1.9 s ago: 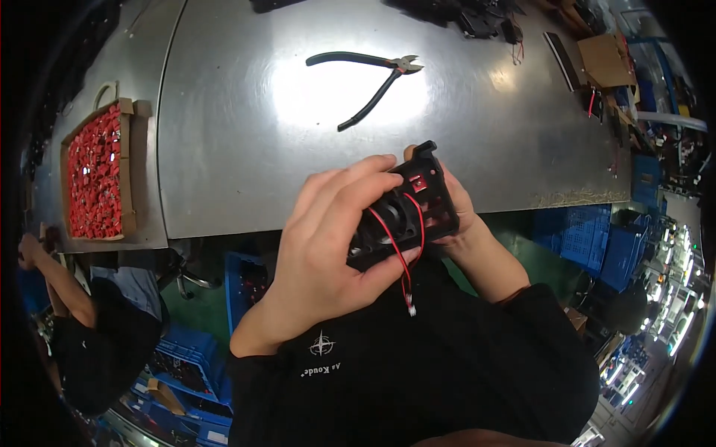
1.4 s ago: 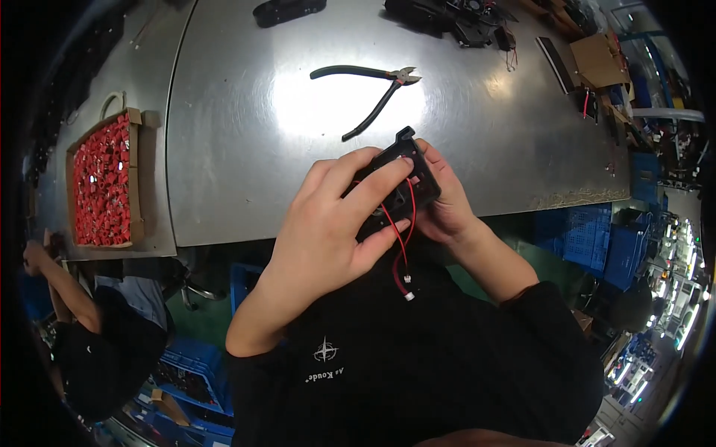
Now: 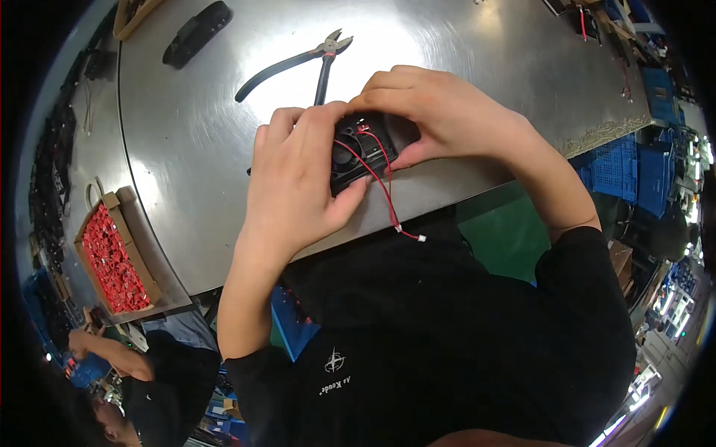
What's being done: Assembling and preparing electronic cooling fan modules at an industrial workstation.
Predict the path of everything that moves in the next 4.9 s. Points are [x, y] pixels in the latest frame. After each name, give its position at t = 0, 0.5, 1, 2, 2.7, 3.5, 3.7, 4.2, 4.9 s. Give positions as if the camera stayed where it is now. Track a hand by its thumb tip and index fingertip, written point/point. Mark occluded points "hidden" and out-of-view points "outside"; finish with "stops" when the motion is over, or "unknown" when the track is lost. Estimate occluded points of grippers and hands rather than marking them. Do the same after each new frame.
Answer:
black fan module with red wires: [341, 154] [340, 147] [350, 138] [291, 95] [257, 119] [261, 125] [261, 123] [260, 132] [267, 131]
small red retaining clip: hidden hidden hidden hidden hidden [345, 46] [341, 46] [342, 47] [285, 106]
left hand: [360, 172]/[348, 116] [375, 170]/[342, 119] [377, 166]/[346, 122] [339, 117]/[311, 73] [321, 108]/[303, 64] [296, 143]/[261, 90] [293, 145]/[257, 91] [296, 147]/[261, 94] [290, 156]/[259, 90]
right hand: [397, 153]/[356, 104] [384, 88]/[330, 77] [389, 68]/[357, 70] [101, 237]/[95, 242] [92, 265]/[89, 263] [361, 32]/[358, 21] [353, 45]/[346, 32] [356, 51]/[350, 44] [303, 113]/[285, 105]

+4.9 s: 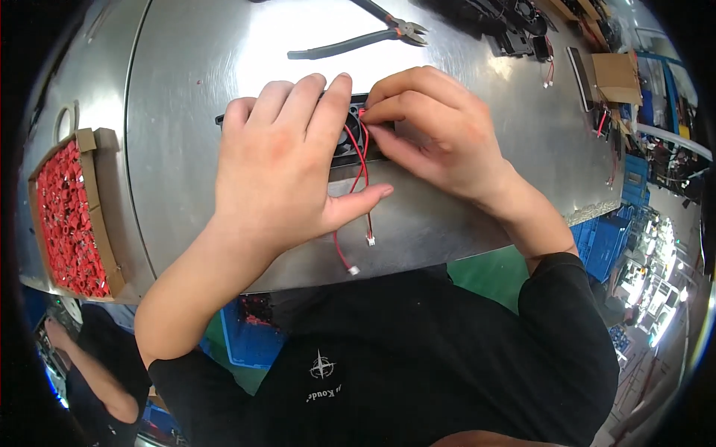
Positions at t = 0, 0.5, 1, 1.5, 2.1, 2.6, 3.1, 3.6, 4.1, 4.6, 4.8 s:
black fan module with red wires: [333, 134] [341, 129] [340, 129] [350, 132] [335, 116] [342, 130] [352, 123] [335, 122] [335, 119] [337, 126] [339, 125]
black-handled cutting pliers: [375, 28] [375, 28] [375, 28] [375, 28] [375, 28] [375, 28] [375, 28] [364, 26] [485, 34] [412, 67] [394, 81]
left hand: [349, 171]/[345, 82] [334, 170]/[349, 76] [330, 167]/[346, 73] [331, 153]/[361, 106] [349, 158]/[362, 132] [330, 137]/[378, 105] [344, 161]/[374, 76] [361, 159]/[353, 80] [357, 153]/[340, 77] [354, 151]/[343, 73] [355, 149]/[342, 79]
right hand: [382, 130]/[377, 116] [399, 116]/[390, 104] [402, 141]/[380, 113] [399, 142]/[377, 107] [414, 123]/[379, 107] [411, 124]/[385, 107] [406, 121]/[379, 107] [363, 39]/outside outside [607, 67]/outside [610, 67]/outside

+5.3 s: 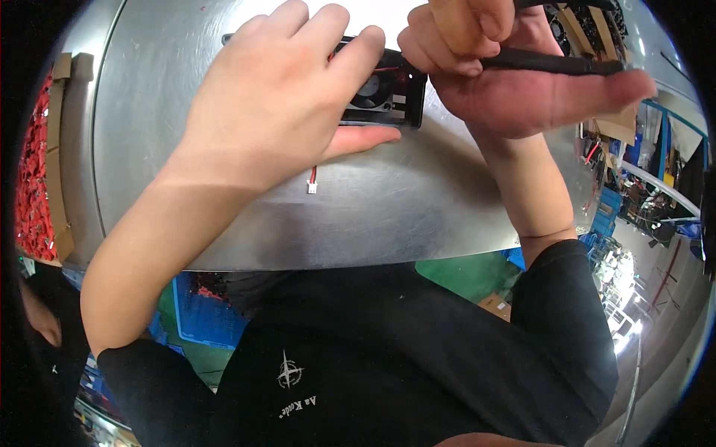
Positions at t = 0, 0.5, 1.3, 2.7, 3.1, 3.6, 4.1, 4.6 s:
black fan module with red wires: [352, 87] [360, 92] [381, 83] [361, 93] [376, 88] [386, 94] [433, 104] [416, 96]
black-handled cutting pliers: [492, 54] [510, 9] [500, 61] [526, 71] [512, 79] [519, 87] [555, 83] [509, 27]
left hand: [372, 124]/[380, 34] [367, 139]/[374, 55] [376, 124]/[404, 38] [371, 127]/[382, 38] [383, 124]/[397, 32] [402, 129]/[409, 55] [445, 144]/[445, 75] [418, 122]/[437, 66]

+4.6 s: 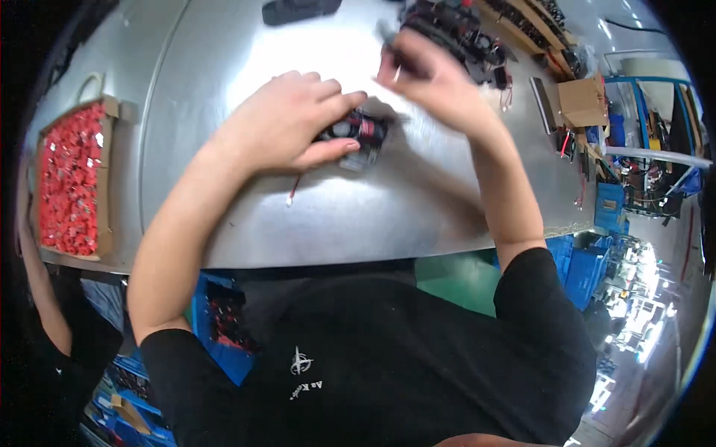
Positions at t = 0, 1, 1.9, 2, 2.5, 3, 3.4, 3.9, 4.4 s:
black fan module with red wires: [341, 129] [377, 115] [406, 103] [400, 107] [400, 110] [390, 132] [395, 133] [392, 133] [377, 135]
black-handled cutting pliers: [401, 54] [424, 154] [418, 110] [415, 113] [416, 116] [399, 131] [415, 134] [421, 113] [382, 124]
left hand: [346, 147]/[352, 103] [354, 138]/[345, 88] [369, 119]/[374, 49] [364, 111]/[364, 56] [351, 115]/[363, 96] [373, 159]/[385, 83] [388, 155]/[381, 103] [387, 152]/[382, 113] [378, 147]/[363, 115]
right hand: [388, 85]/[387, 77] [419, 139]/[385, 130] [395, 137]/[424, 87] [393, 139]/[424, 89] [390, 148]/[421, 92] [394, 162]/[408, 114] [408, 163]/[414, 113] [545, 90]/[431, 68] [429, 51]/[376, 75]

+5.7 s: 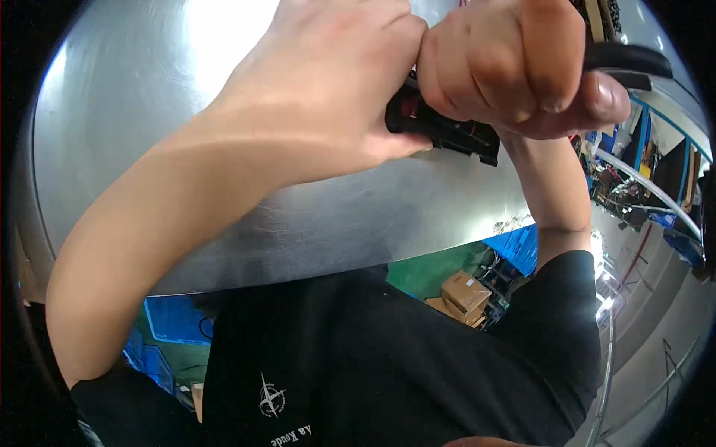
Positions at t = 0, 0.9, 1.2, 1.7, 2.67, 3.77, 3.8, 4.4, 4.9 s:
black fan module with red wires: [442, 121] [452, 96] [438, 90] [436, 94] [452, 86] hidden hidden hidden hidden
black-handled cutting pliers: [587, 61] [541, 113] [528, 143] [513, 120] [569, 119] [498, 60] [498, 56] [409, 78] [419, 52]
left hand: [438, 137]/[389, 56] [418, 122]/[434, 50] [413, 117]/[425, 48] [413, 118]/[423, 47] [412, 111]/[402, 37] [160, 294]/[145, 289] [158, 293]/[140, 292] unknown
right hand: [629, 82]/[530, 75] [659, 224]/[594, 83] [599, 317]/[603, 123] [633, 258]/[560, 87] [626, 205]/[629, 121] [488, 48]/[498, 23] [487, 46]/[497, 20] [370, 151]/[404, 28] [363, 119]/outside

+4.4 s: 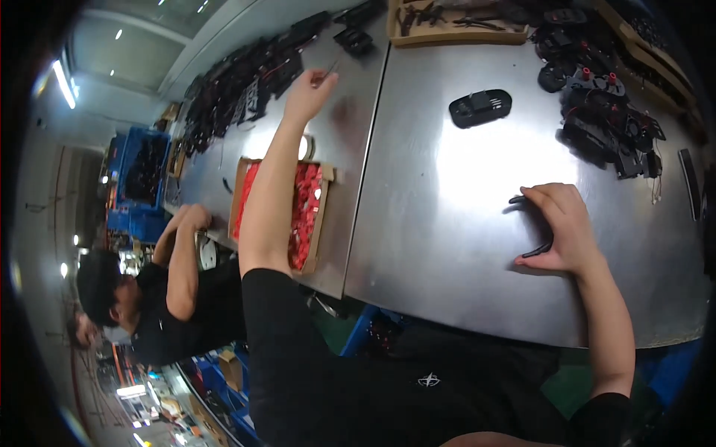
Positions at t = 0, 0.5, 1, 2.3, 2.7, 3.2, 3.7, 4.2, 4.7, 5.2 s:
black-handled cutting pliers: [539, 221] [546, 204] [555, 201] stops
black fan module with red wires: [354, 41] [321, 54] [424, 320] [380, 304] [540, 195] [534, 220] [549, 232] [548, 233] [517, 278] [516, 286]
red connector with metal prongs: hidden hidden hidden [360, 176] [598, 203] [593, 208] [586, 215] [574, 216] [557, 251] [539, 282]
left hand: [343, 79]/[335, 73] [312, 47]/[317, 41] [381, 325]/[402, 307] [367, 304]/[383, 271] [531, 202]/[544, 178] [536, 182]/[558, 170] [565, 225]/[559, 175] [549, 258]/[560, 185] [516, 299]/[546, 265] [508, 304]/[546, 272]
right hand: [520, 262]/[531, 194] [521, 246]/[543, 170] [422, 211]/[406, 192] [360, 195]/[354, 170] [600, 206]/[597, 190] [588, 213]/[599, 195] [578, 221]/[587, 214] [569, 222]/[574, 216] [550, 278]/[534, 265] [565, 270]/[554, 246]

